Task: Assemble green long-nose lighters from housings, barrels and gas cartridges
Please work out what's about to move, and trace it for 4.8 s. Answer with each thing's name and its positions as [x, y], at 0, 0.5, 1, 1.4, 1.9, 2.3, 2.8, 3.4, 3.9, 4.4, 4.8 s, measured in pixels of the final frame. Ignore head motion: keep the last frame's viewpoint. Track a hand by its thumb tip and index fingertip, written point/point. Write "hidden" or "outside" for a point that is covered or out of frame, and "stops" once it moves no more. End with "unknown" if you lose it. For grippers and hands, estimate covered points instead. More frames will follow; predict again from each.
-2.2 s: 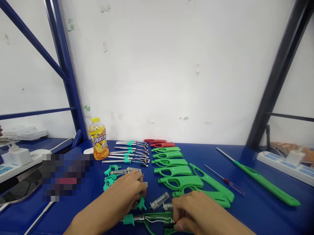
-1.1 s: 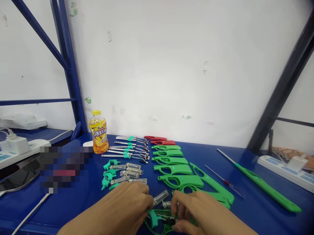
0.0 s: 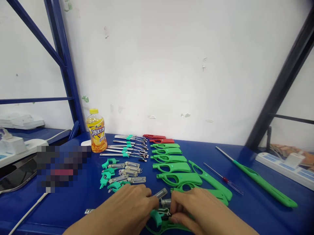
green lighter housing half: [168, 225] [167, 227] [168, 225] [168, 225] [167, 222] [168, 219] [167, 216] [168, 217] stops
teal plastic trigger: [156, 217] [159, 220] [159, 217] [158, 219] [158, 214] [159, 212] [158, 209] [159, 210] [160, 213] stops
left hand: [140, 215]/[154, 216] [143, 214]/[156, 219] [140, 214]/[158, 217] [143, 216]/[156, 220] [143, 205]/[155, 214] [141, 202]/[157, 211] [141, 200]/[158, 207] [140, 200]/[158, 207] [145, 203]/[155, 215] [142, 205]/[162, 218] [144, 205]/[158, 218]
right hand: [173, 219]/[175, 226] [180, 230]/[173, 227] [177, 218]/[176, 223] [176, 219]/[176, 225] [172, 212]/[174, 217] [172, 211]/[173, 217] [171, 205]/[172, 211] [172, 208]/[173, 213] [173, 223]/[172, 220] [173, 219]/[172, 224] [175, 219]/[172, 222]

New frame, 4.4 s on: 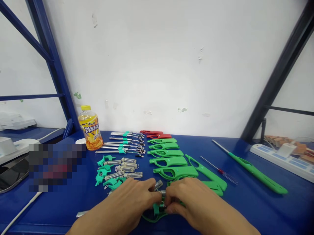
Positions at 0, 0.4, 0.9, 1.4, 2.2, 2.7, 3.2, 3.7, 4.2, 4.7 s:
metal barrel with teal collar: [82, 214] [81, 214] [80, 215] [80, 215] [79, 216] [82, 216] [83, 215] [84, 215] [122, 208] [137, 204]
left hand: [138, 200]/[158, 211] [140, 200]/[154, 212] [139, 199]/[153, 211] [140, 199]/[153, 210] [140, 199]/[154, 208] [139, 202]/[153, 213] [138, 203]/[155, 212] [138, 202]/[157, 207] [126, 191]/[129, 205] [124, 199]/[132, 212]
right hand: [169, 212]/[168, 217] [171, 211]/[167, 215] [170, 204]/[171, 215] [169, 205]/[171, 211] [171, 210]/[169, 215] [173, 211]/[171, 221] [174, 218]/[170, 225] [171, 222]/[169, 227] [172, 221]/[167, 216] [172, 223]/[166, 218]

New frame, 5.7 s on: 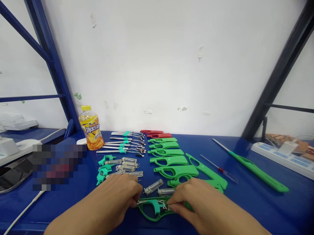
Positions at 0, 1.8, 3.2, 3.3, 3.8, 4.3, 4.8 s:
metal barrel with teal collar: [139, 202] [127, 204] stops
clear gas cartridge: [154, 187] [149, 180] [150, 177] [151, 175] [160, 165] [159, 166] [159, 168]
left hand: [127, 199]/[132, 210] [102, 179]/[107, 181] [123, 170]/[125, 178] [129, 174]/[132, 182] [148, 185]/[150, 188] [145, 175]/[146, 182] [148, 161]/[146, 166]

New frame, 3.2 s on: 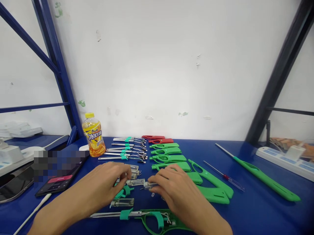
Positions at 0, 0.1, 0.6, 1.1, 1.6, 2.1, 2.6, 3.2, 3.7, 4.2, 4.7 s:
metal barrel with teal collar: [125, 214] [125, 214] [125, 214] [125, 214] [125, 214] [125, 214] [125, 214] [125, 214] [125, 214] [109, 215] [92, 216]
clear gas cartridge: [152, 185] [153, 183] [162, 172] [161, 174] [161, 175] [161, 176] [161, 173] [158, 178] [159, 176] [185, 178] [179, 204]
small white valve lever: hidden hidden hidden hidden [150, 172] [151, 171] [151, 170] [154, 177] [155, 176] [181, 175] [174, 204]
left hand: [125, 178]/[127, 186] [131, 182]/[134, 190] [150, 193]/[152, 197] [147, 183]/[148, 190] [150, 168]/[148, 173] [153, 166]/[149, 167] [153, 165]/[146, 169] [155, 173]/[136, 180] [158, 171]/[139, 180] [150, 203]/[154, 203] [149, 213]/[154, 218]
right hand: [153, 187]/[148, 187] [154, 184]/[149, 184] [160, 175]/[157, 173] [158, 175]/[158, 175] [156, 177]/[157, 176] [157, 176]/[158, 176] [158, 175]/[158, 175] [166, 175]/[161, 183] [167, 173]/[163, 183] [185, 181]/[183, 183] [181, 210]/[188, 219]

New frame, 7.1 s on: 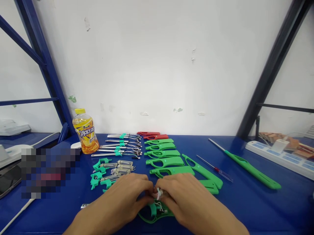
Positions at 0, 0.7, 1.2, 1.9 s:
left hand: [150, 201]/[152, 204] [145, 195]/[150, 204] [148, 188]/[152, 193] [151, 190]/[154, 198]
right hand: [161, 195]/[166, 206] [160, 201]/[165, 204] [160, 204]/[166, 204] [165, 193]/[162, 200]

